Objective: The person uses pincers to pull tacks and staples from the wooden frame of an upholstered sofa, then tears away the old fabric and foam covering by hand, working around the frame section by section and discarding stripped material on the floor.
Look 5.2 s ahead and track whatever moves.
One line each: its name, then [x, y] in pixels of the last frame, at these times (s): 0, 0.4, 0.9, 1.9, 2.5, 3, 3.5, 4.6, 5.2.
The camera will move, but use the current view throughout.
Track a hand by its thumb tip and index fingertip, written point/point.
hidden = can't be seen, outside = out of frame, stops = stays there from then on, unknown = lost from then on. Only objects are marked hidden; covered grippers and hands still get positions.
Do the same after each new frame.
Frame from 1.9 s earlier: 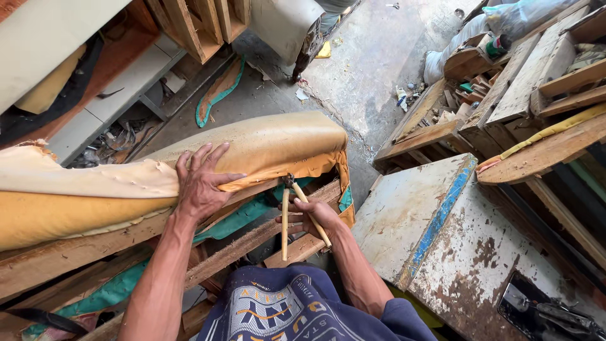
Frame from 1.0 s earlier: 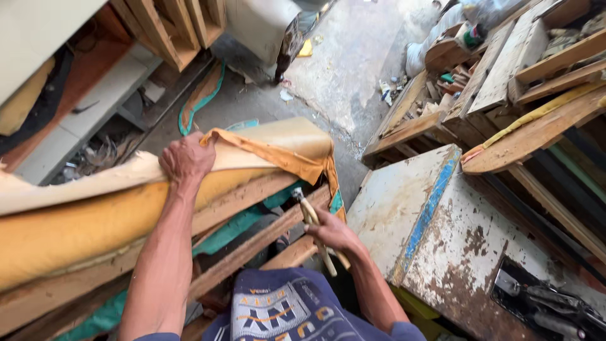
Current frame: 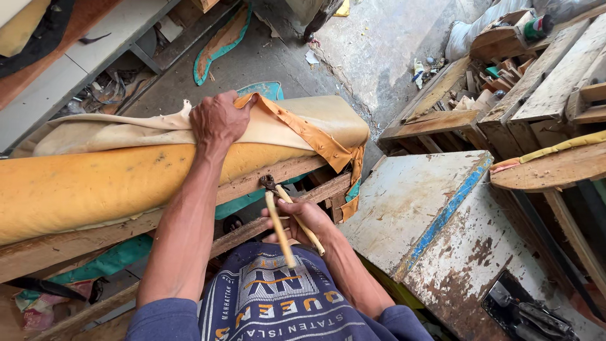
pincers with yellow handles: [277, 204] [270, 209] [257, 201] [232, 207] [244, 200] [244, 203] [232, 204] [214, 204] [223, 210]
beige and orange upholstery cover: [265, 123] [266, 121] [266, 118] [259, 117] [233, 98] stops
left hand: [267, 92]/[240, 107] [266, 86]/[242, 96] [267, 85]/[240, 102] [249, 109]/[231, 82] [144, 131]/[133, 126] [126, 146]/[125, 147] [130, 147]/[128, 149] stops
right hand: [279, 201]/[268, 202] [266, 222]/[265, 197] [259, 197]/[250, 199] [234, 197]/[216, 208] [243, 189]/[230, 195] [242, 213]/[236, 191] [230, 187]/[215, 198] [212, 196]/[199, 202] [213, 221]/[209, 207]

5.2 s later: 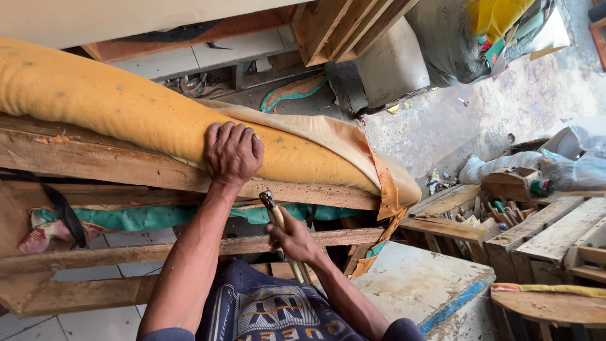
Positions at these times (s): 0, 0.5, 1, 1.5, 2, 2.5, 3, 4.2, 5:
pincers with yellow handles: [278, 220] [265, 208] [272, 210] [299, 237] [330, 217] [326, 227] [340, 230] [379, 246] [386, 260]
beige and orange upholstery cover: [324, 134] [324, 134] [324, 134] [324, 134] [324, 134] [324, 134] [324, 134] [335, 168] [323, 188]
left hand: [255, 134]/[250, 137] [254, 133]/[249, 137] [255, 133]/[249, 137] [252, 133]/[247, 136] [249, 134]/[245, 137] [248, 134]/[243, 137] [242, 135]/[239, 136] [394, 221]/[407, 212] [390, 247]/[389, 244]
right hand: [267, 225]/[266, 211] [270, 198]/[249, 199] [266, 197]/[259, 199] [296, 238]/[291, 229] [327, 202]/[315, 203] [325, 225]/[319, 219] [344, 222]/[331, 219] [371, 247]/[367, 239] [385, 267]/[373, 239]

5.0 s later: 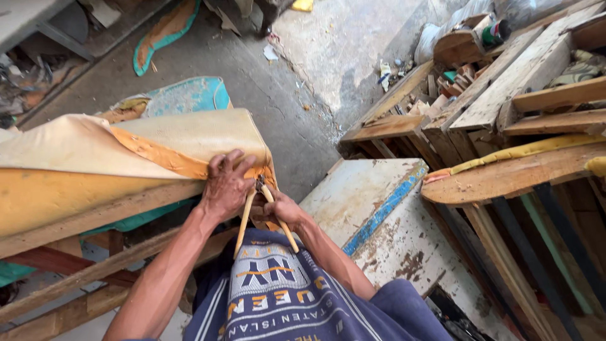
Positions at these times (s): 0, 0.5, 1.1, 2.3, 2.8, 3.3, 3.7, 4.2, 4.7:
pincers with yellow handles: [260, 201] [287, 217] [266, 212] [288, 186] [270, 202] [269, 202] [270, 200] [277, 198] [272, 198]
beige and orange upholstery cover: [161, 147] [166, 149] [160, 145] [170, 136] [174, 130] [179, 129] [177, 132] [175, 132] [168, 123]
left hand: [254, 186]/[255, 182] [263, 191]/[265, 185] [275, 153]/[275, 151] [279, 108]/[265, 113] [280, 103]/[268, 106] [281, 107]/[269, 108] [262, 110]/[253, 107] [259, 115]/[252, 122] [257, 114]/[250, 124]
right hand: [256, 210]/[241, 182] [266, 214]/[268, 210] [263, 206]/[252, 198] [278, 183]/[268, 175] [260, 196]/[254, 190] [251, 195]/[254, 195] [261, 191]/[250, 193] [268, 174]/[252, 183] [256, 181]/[258, 181]

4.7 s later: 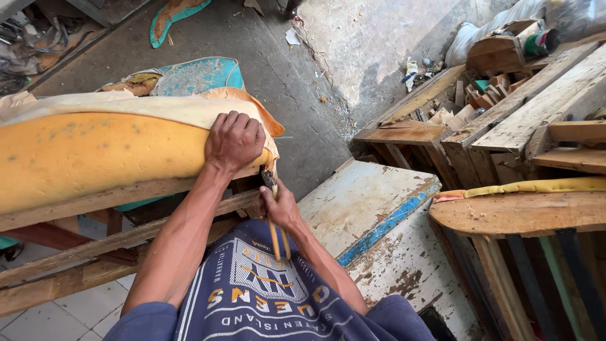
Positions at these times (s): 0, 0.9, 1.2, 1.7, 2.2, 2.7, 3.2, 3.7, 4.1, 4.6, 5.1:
pincers with yellow handles: [272, 199] [264, 195] [256, 183] [280, 193] [282, 200] [265, 190] [270, 197] [293, 201] [275, 208] [277, 204] [289, 207]
beige and orange upholstery cover: [175, 107] [191, 92] [184, 93] [177, 90] [181, 90] [187, 98] [185, 99] [178, 87] [189, 97] [197, 97] [195, 76]
wooden sofa frame with yellow foam: [85, 197] [85, 197] [85, 197] [85, 197] [85, 197] [85, 197] [85, 197] [85, 197] [85, 197] [85, 197] [92, 154]
left hand: [264, 115]/[256, 124] [267, 147]/[279, 137] [276, 145]/[279, 137] [279, 131]/[274, 125] [286, 141]/[281, 120] [284, 152]/[279, 132] [284, 150]/[280, 131] [284, 143]/[279, 120] [273, 153]/[276, 142] [282, 158]/[274, 155] [277, 141]/[266, 137]
right hand: [257, 180]/[259, 179] [254, 202]/[240, 184] [247, 171]/[237, 163] [262, 174]/[265, 178] [268, 190]/[257, 181] [254, 168]/[234, 170] [258, 171]/[244, 175] [275, 183]/[272, 182] [266, 206]/[254, 195] [262, 181]/[251, 184] [272, 190]/[268, 188]

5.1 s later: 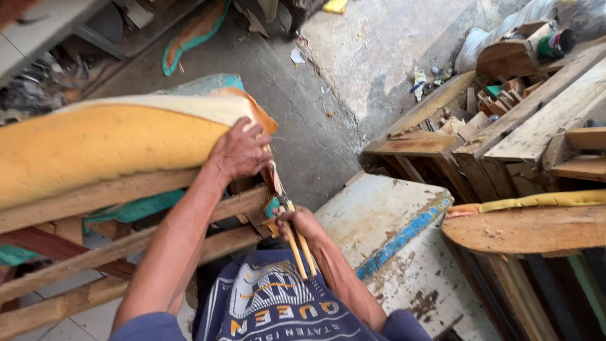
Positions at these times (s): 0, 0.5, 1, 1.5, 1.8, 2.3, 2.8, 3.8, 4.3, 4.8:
pincers with yellow handles: [292, 227] [260, 228] [269, 217] [384, 262] [286, 230] [269, 210] [303, 212] [253, 237] [251, 234] [280, 251]
beige and orange upholstery cover: [194, 106] [197, 86] [193, 84] [247, 96] [199, 84] [189, 84] [187, 84] [196, 74] [192, 74] [189, 74]
wooden sofa frame with yellow foam: [95, 188] [100, 167] [105, 157] [141, 155] [114, 161] [106, 152] [108, 153] [128, 148] [125, 150] [124, 152]
left hand: [276, 164]/[265, 160] [272, 147]/[259, 142] [270, 142]/[258, 138] [265, 134]/[253, 134] [272, 138]/[259, 133] [270, 135]/[257, 131] [270, 134]/[257, 130] [273, 124]/[257, 118] [270, 124]/[255, 118] [265, 126]/[248, 122]
right hand: [275, 211]/[271, 209] [251, 224]/[245, 205] [257, 190]/[245, 192] [361, 253]/[360, 237] [280, 219]/[270, 208] [259, 187]/[250, 187] [275, 200]/[273, 199] [254, 233]/[240, 217] [254, 224]/[246, 212] [272, 231]/[266, 232]

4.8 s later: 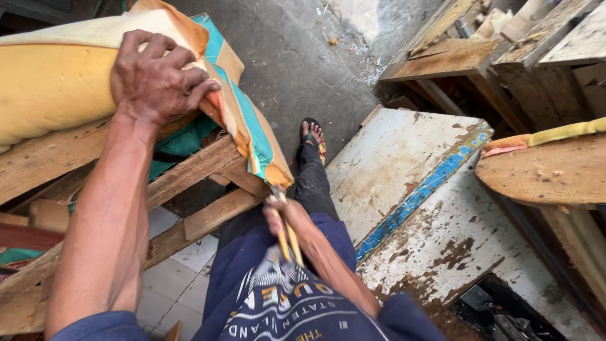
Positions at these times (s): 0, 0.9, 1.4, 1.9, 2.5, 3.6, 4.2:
pincers with yellow handles: [283, 218] [250, 208] [253, 203] [298, 162] [377, 166] [290, 223] [296, 198]
beige and orange upholstery cover: [114, 28] [118, 34] [113, 35] [117, 45] [136, 76] [148, 96] [153, 71]
wooden sofa frame with yellow foam: [52, 152] [50, 155] [42, 157] [38, 160] [123, 127] stops
left hand: [222, 80]/[201, 80] [218, 86]/[199, 83] [217, 87]/[198, 85] [214, 97]/[200, 93] [254, 180]/[273, 162] [264, 197]/[259, 195] [279, 191]/[274, 190]
right hand: [270, 198]/[265, 200] [243, 204]/[233, 192] [239, 184]/[227, 183] [289, 123]/[286, 131] [366, 159]/[368, 148] [278, 210]/[286, 201] [294, 199]/[297, 191]

